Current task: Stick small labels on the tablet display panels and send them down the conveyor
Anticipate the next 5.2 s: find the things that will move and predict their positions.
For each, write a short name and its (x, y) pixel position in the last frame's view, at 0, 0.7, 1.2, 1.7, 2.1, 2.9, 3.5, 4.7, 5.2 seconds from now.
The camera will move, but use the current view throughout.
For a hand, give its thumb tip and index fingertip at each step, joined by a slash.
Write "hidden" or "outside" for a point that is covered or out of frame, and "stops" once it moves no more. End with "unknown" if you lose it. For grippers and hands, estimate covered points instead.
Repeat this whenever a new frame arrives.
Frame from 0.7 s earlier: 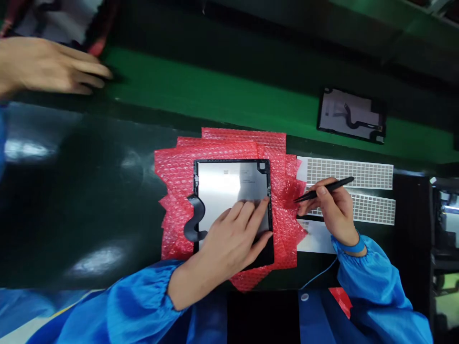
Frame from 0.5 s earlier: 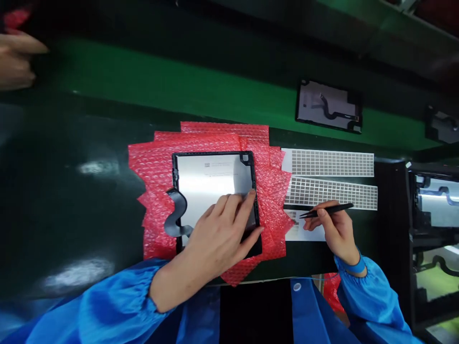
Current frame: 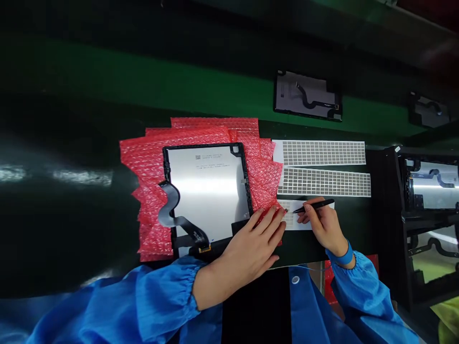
black tweezers: (314, 205) (317, 196) (193, 152) (197, 159) (198, 159) (203, 159) (213, 156) (351, 172) (347, 172)
tablet display panel: (208, 199) (208, 199) (215, 197) (215, 197) (200, 195) (215, 201) (203, 207) (301, 88) (282, 76)
tablet display panel: (308, 96) (308, 96) (308, 96) (308, 96) (308, 96) (308, 96) (308, 96) (308, 96) (242, 55)
red bubble wrap sheet: (205, 197) (205, 197) (205, 197) (205, 197) (205, 197) (205, 197) (204, 204) (292, 86) (272, 73)
left hand: (280, 255)/(285, 223) (283, 258)/(287, 225) (229, 226)/(217, 192) (214, 230)/(205, 198) (187, 214)/(182, 193) (157, 196)/(160, 191) (141, 175)/(150, 182) (296, 39)/(292, 43) unknown
right hand: (305, 206)/(303, 207) (312, 192)/(310, 197) (171, 150)/(191, 157) (178, 159)/(193, 166) (179, 159)/(193, 166) (186, 155)/(200, 163) (206, 147)/(211, 158) (354, 170)/(340, 170) (352, 168)/(338, 169)

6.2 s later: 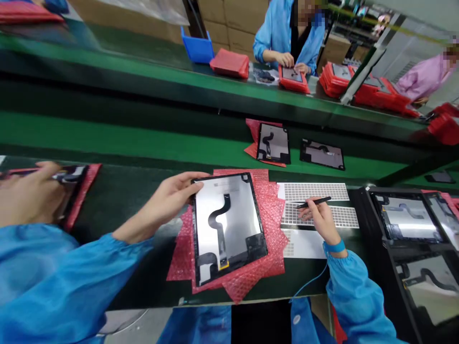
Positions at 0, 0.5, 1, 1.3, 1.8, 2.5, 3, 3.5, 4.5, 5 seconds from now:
black tweezers: (314, 203) (299, 212) (298, 210) (300, 208) (278, 194) (268, 191) (268, 191) (268, 191) (304, 235) (312, 229)
left hand: (210, 185)/(210, 178) (229, 207)/(227, 197) (255, 240)/(253, 219) (255, 240)/(252, 218) (256, 242)/(254, 219) (258, 239)/(256, 214) (258, 238)/(256, 214) (260, 237)/(256, 209) (278, 280)/(284, 247) (281, 278)/(285, 249)
right hand: (309, 201)/(307, 201) (294, 210)/(292, 212) (291, 209)/(292, 213) (295, 205)/(296, 210) (274, 191)/(277, 197) (262, 190)/(264, 196) (262, 189)/(264, 195) (262, 188)/(265, 194) (298, 233)/(298, 236) (309, 228)/(306, 231)

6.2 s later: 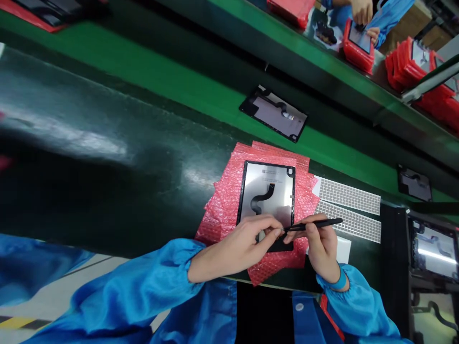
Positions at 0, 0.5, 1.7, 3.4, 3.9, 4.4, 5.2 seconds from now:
black tweezers: (314, 225) (308, 215) (269, 184) hidden (358, 204) (368, 211) (330, 215)
tablet display panel: (267, 204) (267, 204) (259, 200) (317, 112) stops
tablet display panel: (274, 113) (274, 113) (274, 113) hidden hidden (228, 183) (263, 218)
left hand: (281, 230)/(281, 240) (276, 223)/(278, 233) (238, 187)/(243, 192) unknown
right hand: (307, 223)/(303, 222) (302, 214)/(298, 216) (256, 181)/(260, 185) unknown

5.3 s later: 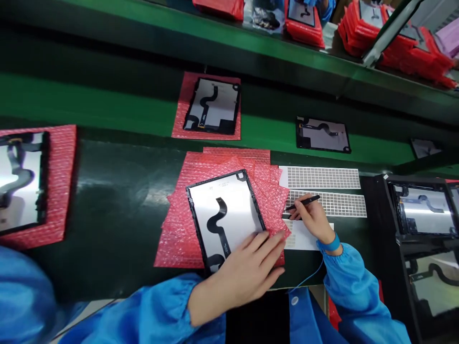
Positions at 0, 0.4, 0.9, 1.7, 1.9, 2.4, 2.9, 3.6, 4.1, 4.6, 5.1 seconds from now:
black tweezers: (302, 203) (302, 202) (302, 201) (296, 188) (270, 179) (267, 181) (267, 182) (283, 179) (314, 230) (313, 228) (313, 226)
left hand: (279, 270)/(286, 245) (275, 245)/(282, 224) (279, 249)/(283, 222) (279, 261)/(281, 227) (272, 253)/(271, 230) (261, 232)/(257, 208) (261, 232)/(257, 209) (262, 229)/(253, 202) (282, 271)/(286, 236) (281, 281)/(287, 243) (281, 280)/(288, 241)
right hand: (295, 201)/(295, 204) (293, 201)/(295, 204) (294, 200)/(296, 203) (290, 185)/(291, 192) (263, 178)/(268, 184) (257, 181)/(263, 187) (257, 181)/(263, 187) (276, 177)/(279, 183) (306, 229)/(304, 232) (304, 227)/(304, 231) (305, 224)/(306, 229)

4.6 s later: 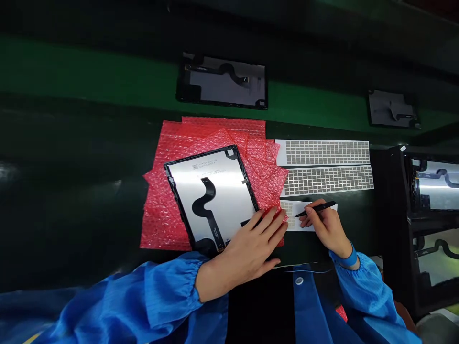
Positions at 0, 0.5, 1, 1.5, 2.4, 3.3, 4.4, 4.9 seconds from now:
black tweezers: (316, 208) (315, 206) (303, 186) (192, 168) (193, 167) (279, 183) (313, 167) (337, 163)
tablet display panel: (213, 199) (213, 199) (213, 199) (215, 202) (204, 202) (203, 206) (109, 26) (109, 26)
tablet display panel: (222, 82) (222, 82) (222, 82) (222, 82) (222, 82) (222, 82) hidden (173, 186)
red bubble wrap sheet: (213, 196) (213, 196) (213, 196) (213, 196) (213, 196) (213, 200) (130, 42) (130, 42)
left hand: (281, 259)/(287, 223) (282, 258)/(289, 221) (284, 263)/(287, 227) (241, 235)/(222, 197) (233, 239)/(219, 198) (179, 183)/(167, 181) unknown
right hand: (306, 207)/(305, 212) (307, 204)/(308, 209) (294, 183)/(296, 191) (171, 171)/(190, 175) (170, 171)/(189, 175) (274, 179)/(272, 182) (315, 162)/(308, 163) (338, 155)/(327, 157)

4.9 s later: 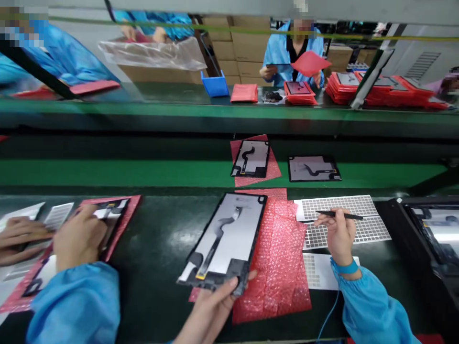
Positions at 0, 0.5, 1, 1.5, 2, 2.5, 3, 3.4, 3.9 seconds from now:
black tweezers: (340, 215) (326, 214) (325, 219) (321, 218) (324, 214) (292, 207) (291, 218) stops
tablet display panel: (226, 241) (237, 240) (237, 240) (237, 240) (237, 240) (245, 238) (253, 243) stops
left hand: (237, 271)/(238, 251) (280, 326)/(288, 318) (303, 268)/(302, 242) (303, 269)/(301, 244) (304, 265)/(304, 242) (277, 252)/(274, 236) (272, 255)/(278, 239) (276, 253)/(276, 237) (277, 253)/(276, 232)
right hand: (338, 209)/(332, 211) (319, 211)/(319, 216) (318, 215)/(319, 220) (313, 216)/(315, 220) (317, 210)/(319, 217) (287, 203)/(291, 210) (285, 215)/(288, 222) stops

